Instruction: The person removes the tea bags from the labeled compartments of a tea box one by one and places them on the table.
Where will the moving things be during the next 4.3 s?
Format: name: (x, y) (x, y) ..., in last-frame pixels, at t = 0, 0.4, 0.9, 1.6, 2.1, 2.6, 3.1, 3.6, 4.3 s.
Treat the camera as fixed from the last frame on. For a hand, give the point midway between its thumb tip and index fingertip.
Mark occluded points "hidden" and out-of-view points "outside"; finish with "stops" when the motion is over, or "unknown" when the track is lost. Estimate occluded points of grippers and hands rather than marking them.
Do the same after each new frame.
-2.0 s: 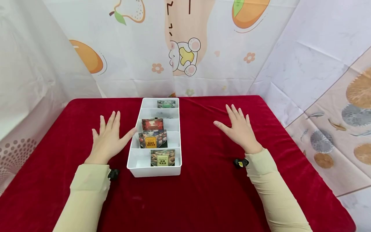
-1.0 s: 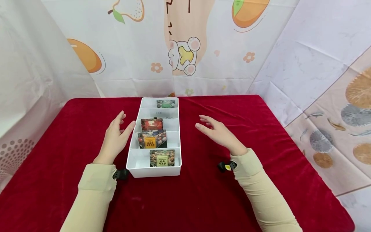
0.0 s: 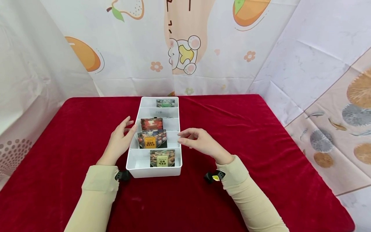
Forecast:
tea bag with pale green label: (162, 159) (162, 159) (162, 159) (162, 159) (163, 158) (163, 157) (162, 148) (172, 139) (188, 122)
right hand: (177, 139) (169, 148) (167, 152) (167, 152) (168, 150) (170, 149) (172, 141) (181, 127) (194, 109)

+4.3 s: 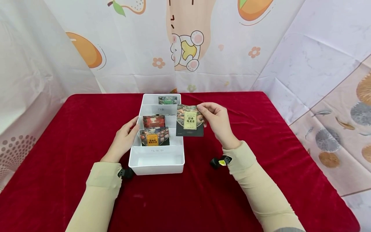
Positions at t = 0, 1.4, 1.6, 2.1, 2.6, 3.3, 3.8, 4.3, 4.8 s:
tea bag with pale green label: (190, 121) (196, 115) (197, 115) (195, 120) (195, 123) stops
right hand: (197, 107) (200, 104) (201, 106) (199, 111) (198, 115) (198, 116) (199, 110) (195, 103) (181, 108)

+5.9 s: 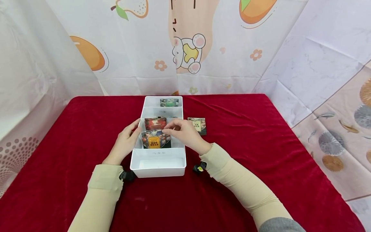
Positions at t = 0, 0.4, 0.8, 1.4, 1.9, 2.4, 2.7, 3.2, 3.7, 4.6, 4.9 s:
tea bag with orange label: (168, 139) (168, 139) (168, 139) (167, 140) (167, 140) (166, 139) (166, 138) (165, 135) (168, 129) (189, 118) (197, 115)
right hand: (161, 131) (161, 133) (161, 134) (161, 137) (161, 137) (164, 138) (164, 135) (170, 131) (177, 125) (200, 109) (208, 106)

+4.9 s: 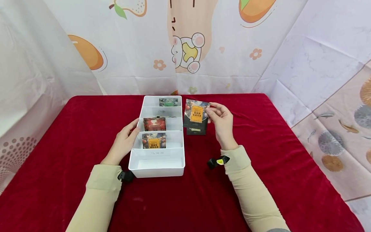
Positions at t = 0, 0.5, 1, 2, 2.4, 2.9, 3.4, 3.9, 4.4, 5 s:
tea bag with orange label: (197, 115) (212, 113) (220, 115) (221, 123) (219, 124) stops
right hand: (207, 106) (220, 105) (228, 107) (230, 116) (229, 117) (224, 110) (215, 106) (206, 107) (193, 115) (175, 123)

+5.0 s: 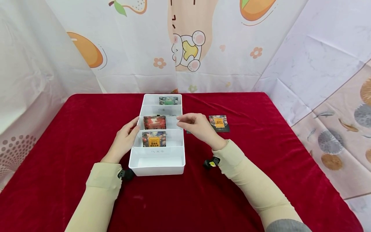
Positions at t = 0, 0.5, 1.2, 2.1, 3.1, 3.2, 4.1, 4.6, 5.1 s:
tea bag with orange label: (154, 139) (154, 139) (154, 139) (154, 140) (154, 138) (154, 138) (160, 126) (172, 126) (189, 122)
right hand: (176, 122) (163, 127) (157, 134) (159, 133) (160, 131) (161, 131) (170, 118) (180, 114) (194, 108)

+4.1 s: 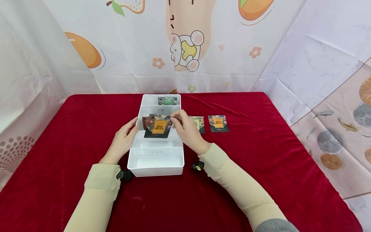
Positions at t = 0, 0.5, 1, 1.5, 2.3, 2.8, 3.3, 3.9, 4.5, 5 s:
tea bag with orange label: (159, 126) (171, 127) (188, 123) (206, 117) (230, 113) (236, 115) (239, 120) stops
right hand: (169, 119) (179, 114) (193, 108) (211, 103) (233, 101) (242, 104) (244, 110) (243, 115) (244, 110) (237, 103)

